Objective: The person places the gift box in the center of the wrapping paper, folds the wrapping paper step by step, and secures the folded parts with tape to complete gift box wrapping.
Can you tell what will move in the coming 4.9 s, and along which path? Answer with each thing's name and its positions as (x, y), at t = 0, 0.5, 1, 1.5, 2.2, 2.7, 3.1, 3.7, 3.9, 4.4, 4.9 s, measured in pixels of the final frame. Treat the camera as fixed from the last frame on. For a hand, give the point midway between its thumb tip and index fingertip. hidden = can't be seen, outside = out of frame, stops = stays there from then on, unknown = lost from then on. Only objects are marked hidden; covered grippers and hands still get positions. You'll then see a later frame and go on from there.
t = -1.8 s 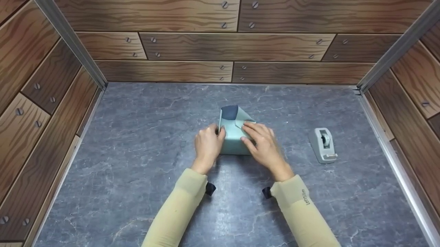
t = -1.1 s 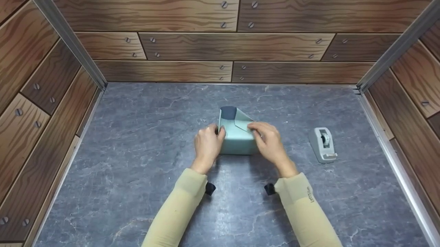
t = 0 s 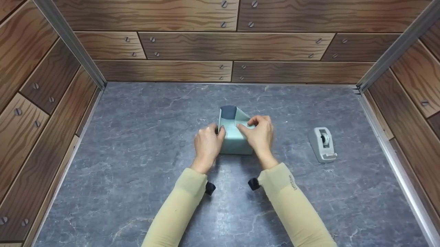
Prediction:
right hand: (249, 129) (253, 128) (261, 133) (258, 125) (255, 123) (253, 121) (252, 119) (248, 117) (248, 116) (246, 113) (243, 111)

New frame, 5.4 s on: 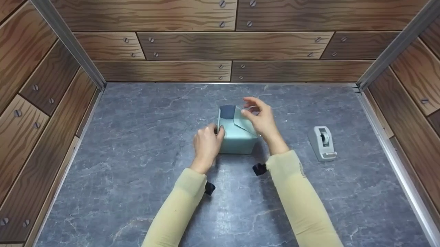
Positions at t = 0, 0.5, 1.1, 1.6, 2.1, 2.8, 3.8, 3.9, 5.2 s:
right hand: (249, 110) (258, 124) stops

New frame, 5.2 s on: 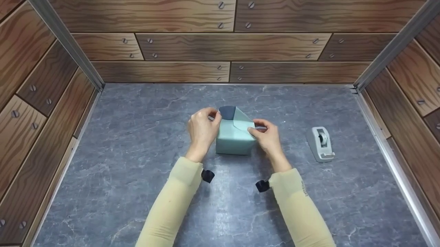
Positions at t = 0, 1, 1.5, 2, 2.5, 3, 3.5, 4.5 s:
left hand: (225, 116) (229, 133) (234, 135) (239, 139) (235, 139) (232, 136) (233, 135) (233, 126)

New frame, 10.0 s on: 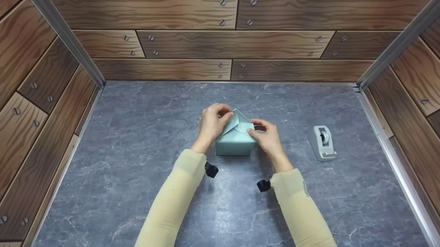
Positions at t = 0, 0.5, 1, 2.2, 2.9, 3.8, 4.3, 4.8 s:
left hand: (239, 116) (240, 114) (242, 121) (240, 143) (240, 142) (233, 128) stops
right hand: (254, 128) (254, 129) (254, 128) (253, 129) (246, 140) stops

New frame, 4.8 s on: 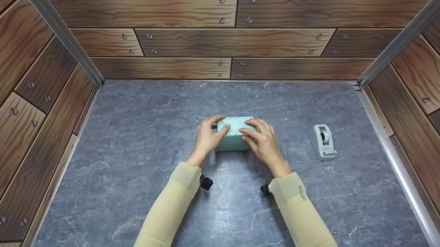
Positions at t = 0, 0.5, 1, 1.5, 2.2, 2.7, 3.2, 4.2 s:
right hand: (246, 137) (247, 137) (247, 138) (268, 133) (331, 139) (333, 149) stops

